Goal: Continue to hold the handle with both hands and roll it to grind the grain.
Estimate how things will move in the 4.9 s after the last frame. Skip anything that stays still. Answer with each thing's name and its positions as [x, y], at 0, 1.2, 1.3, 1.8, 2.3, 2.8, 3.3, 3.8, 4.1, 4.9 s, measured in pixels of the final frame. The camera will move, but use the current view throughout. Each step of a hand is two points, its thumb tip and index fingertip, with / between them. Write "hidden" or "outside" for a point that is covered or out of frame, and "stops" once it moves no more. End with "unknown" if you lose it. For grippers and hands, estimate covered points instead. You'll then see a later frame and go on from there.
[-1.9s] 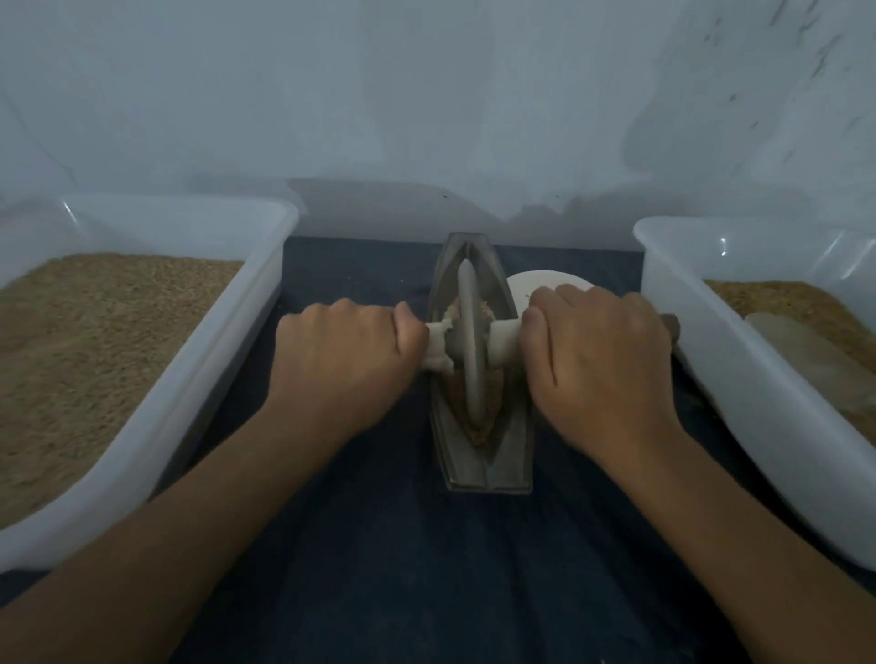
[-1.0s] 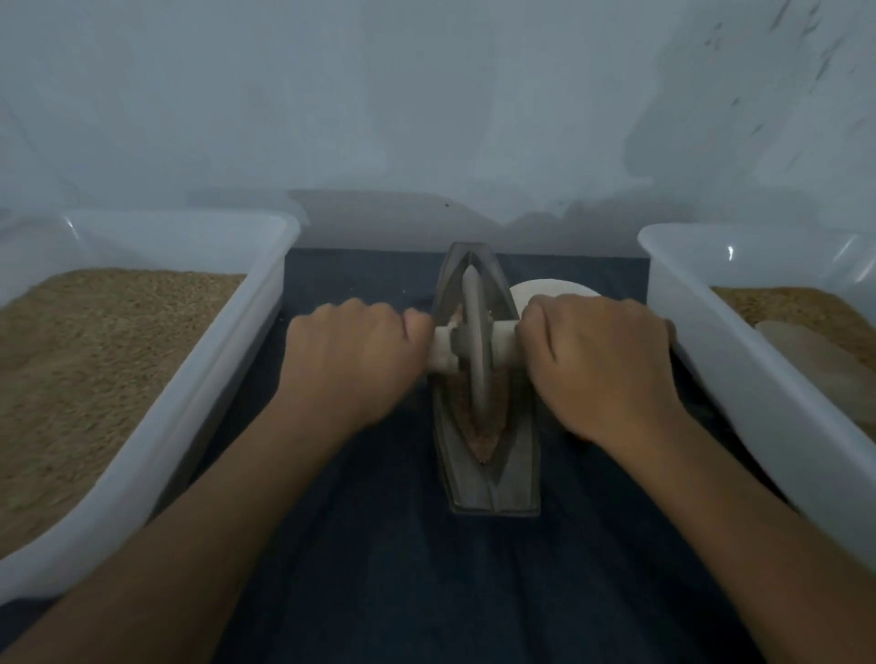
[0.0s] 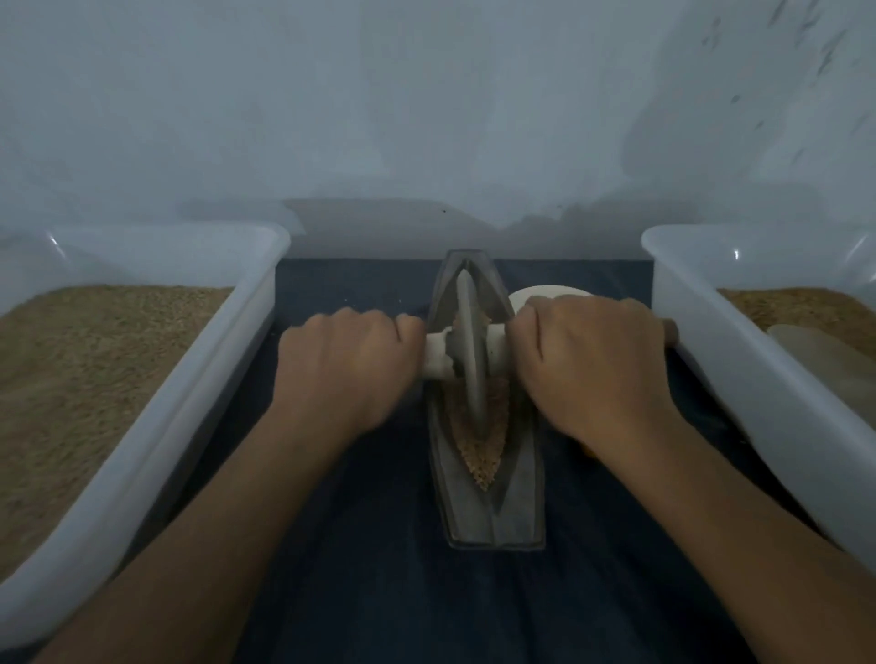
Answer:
metal grinding wheel with white-wrapped handle: [471, 350] [477, 332] [472, 297] [474, 370] [476, 282] [476, 366] [470, 279] [470, 377] [475, 292] [471, 316]
left hand: [399, 355]/[392, 345] [407, 326]/[389, 325] [411, 267]/[396, 282] [400, 354]/[385, 362] [422, 250]/[405, 261] [415, 355]/[399, 365] [421, 248]/[405, 263] [410, 393]/[397, 385] [430, 256]/[410, 273] [416, 285]/[399, 310]
right hand: [536, 301]/[554, 358] [529, 294]/[545, 343] [518, 247]/[532, 280] [539, 323]/[556, 374] [532, 250]/[536, 265] [537, 332]/[538, 345] [517, 242]/[523, 275] [526, 338]/[524, 324] [508, 247]/[522, 294] [504, 265]/[522, 320]

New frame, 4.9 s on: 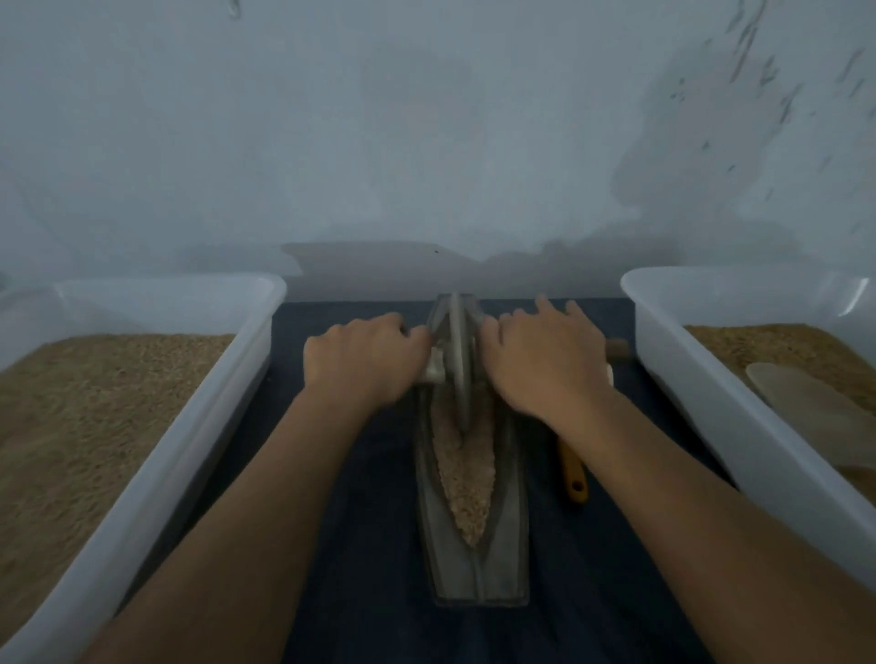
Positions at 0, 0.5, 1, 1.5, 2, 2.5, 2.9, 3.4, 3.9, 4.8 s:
metal grinding wheel with white-wrapped handle: [460, 360] [459, 388] [464, 344] [469, 392] [464, 329] [464, 396] [468, 352] [465, 389] [463, 340] [459, 350]
left hand: [407, 331]/[391, 354] [404, 391]/[393, 380] [408, 305]/[398, 329] [402, 395]/[389, 388] [402, 283]/[391, 320] [398, 405]/[390, 391] [407, 309]/[387, 349] [402, 390]/[391, 383] [403, 304]/[386, 333] [394, 323]/[383, 339]
right hand: [489, 313]/[509, 363] [493, 344]/[503, 374] [487, 297]/[504, 340] [495, 350]/[513, 398] [490, 285]/[508, 325] [492, 346]/[505, 387] [488, 311]/[505, 353] [482, 349]/[502, 363] [476, 288]/[506, 327] [519, 298]/[550, 342]

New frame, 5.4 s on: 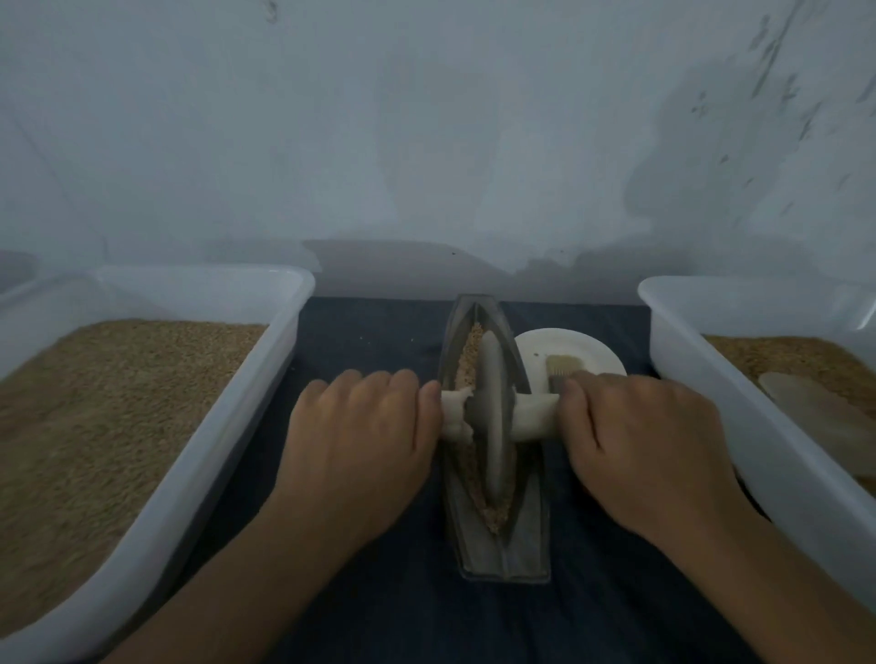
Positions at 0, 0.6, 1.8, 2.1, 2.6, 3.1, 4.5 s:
metal grinding wheel with white-wrapped handle: [493, 415] [484, 337] [479, 385] [485, 386] [474, 341] [480, 374] [484, 374]
left hand: [423, 396]/[402, 425] [428, 301]/[414, 323] [427, 377]/[413, 393] [426, 376]/[410, 395] [422, 326]/[417, 335] [430, 357]/[413, 373] [423, 353]/[416, 362]
right hand: [576, 378]/[585, 435] [547, 307]/[557, 328] [554, 350]/[561, 386] [553, 354]/[568, 402] [532, 298]/[551, 346] [544, 346]/[561, 384] [550, 342]/[560, 376]

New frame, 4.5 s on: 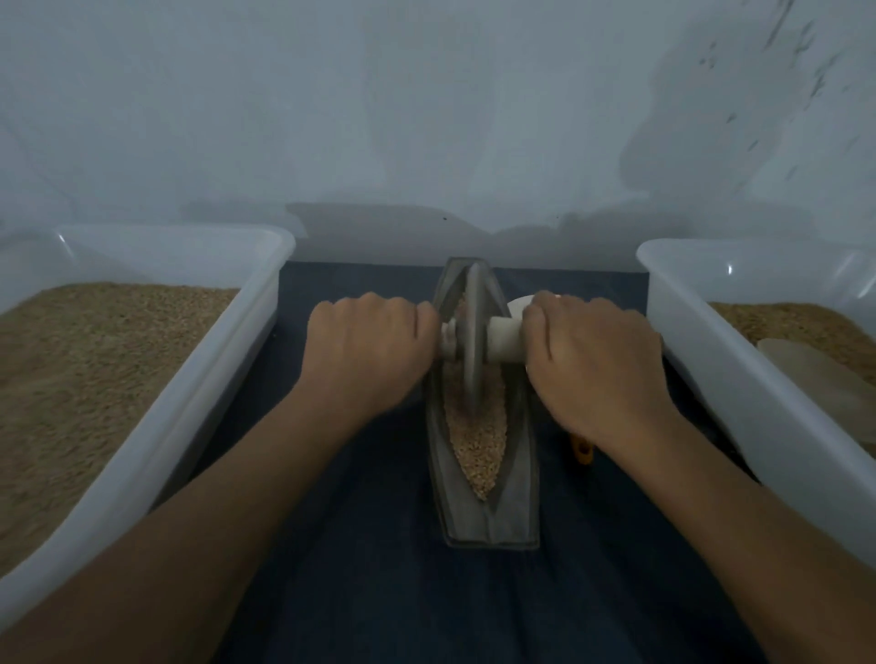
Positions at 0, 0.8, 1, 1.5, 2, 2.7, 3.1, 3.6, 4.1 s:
metal grinding wheel with white-wrapped handle: [474, 340] [463, 307] [479, 350] [472, 305] [469, 353] [473, 291] [473, 360] [462, 286] [476, 360]
left hand: [409, 318]/[402, 328] [408, 296]/[399, 303] [412, 324]/[401, 340] [414, 285]/[405, 292] [417, 329]/[402, 350] [422, 259]/[408, 277] [416, 346]/[399, 367] [408, 257]/[398, 281] [420, 333]/[401, 367]
right hand: [544, 304]/[553, 341] [520, 266]/[542, 318] [543, 316]/[551, 352] [530, 262]/[542, 308] [541, 315]/[548, 356] [531, 255]/[541, 298] [545, 325]/[554, 365] [517, 238]/[535, 280] [540, 327]/[554, 364]

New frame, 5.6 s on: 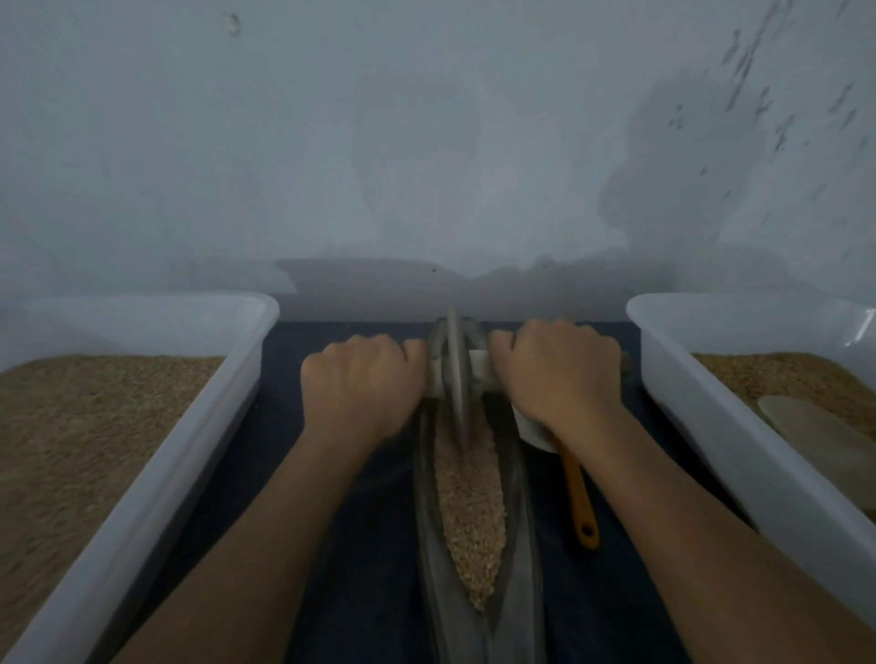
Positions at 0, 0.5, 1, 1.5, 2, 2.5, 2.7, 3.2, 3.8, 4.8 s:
metal grinding wheel with white-wrapped handle: [457, 375] [462, 412] [456, 378] [464, 406] [456, 393] [460, 383] [465, 363] [475, 445] [461, 397] [472, 390]
left hand: [396, 351]/[389, 366] [393, 415]/[384, 422] [397, 364]/[389, 374] [407, 397]/[386, 412] [396, 383]/[386, 390] [409, 361]/[392, 381] [414, 329]/[392, 352] [406, 421]/[390, 456] [395, 374]/[386, 404] [416, 364]/[404, 383]
right hand: [510, 322]/[531, 370] [517, 361]/[540, 418] [512, 328]/[532, 379] [522, 357]/[537, 407] [508, 343]/[526, 388] [507, 342]/[524, 385] [512, 322]/[526, 367] [540, 424]/[545, 449] [514, 358]/[529, 400] [518, 366]/[535, 399]

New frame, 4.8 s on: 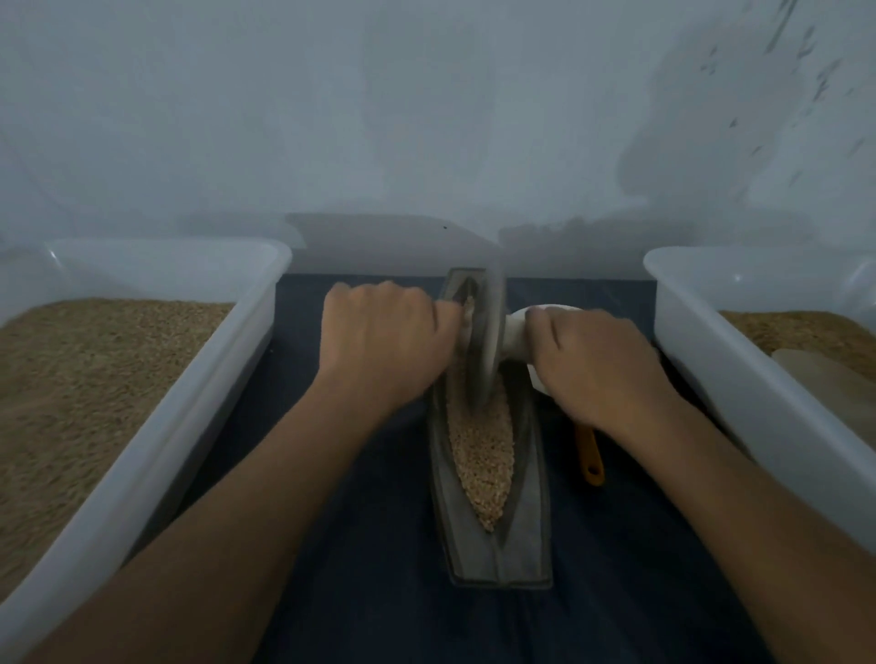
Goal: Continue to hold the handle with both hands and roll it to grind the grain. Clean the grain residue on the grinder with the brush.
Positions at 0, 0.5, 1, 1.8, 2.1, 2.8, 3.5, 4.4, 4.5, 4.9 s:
metal grinding wheel with white-wrapped handle: [486, 335] [477, 347] [469, 340] [433, 331] [412, 323] [398, 316] [407, 322] [412, 322] [408, 317] [396, 310]
orange-handled brush: [584, 435] [584, 435] [584, 435] [587, 399] [621, 345] [513, 333] [525, 363] [549, 352] [564, 307] [574, 434]
left hand: [430, 307]/[418, 327] [417, 335]/[399, 355] [413, 329]/[402, 341] [365, 309]/[375, 388] [338, 317]/[366, 382] [340, 340]/[353, 380] [340, 337]/[358, 381] [343, 329]/[359, 380] [341, 323]/[363, 376] [328, 321]/[361, 369]
right hand: [533, 314]/[548, 347] [521, 320]/[544, 362] [524, 294]/[542, 348] [564, 438]/[599, 423] [617, 340]/[618, 336] [528, 317]/[522, 336] [554, 324]/[566, 361] [572, 312]/[567, 349] [585, 279]/[571, 313] [627, 213]/[622, 309]

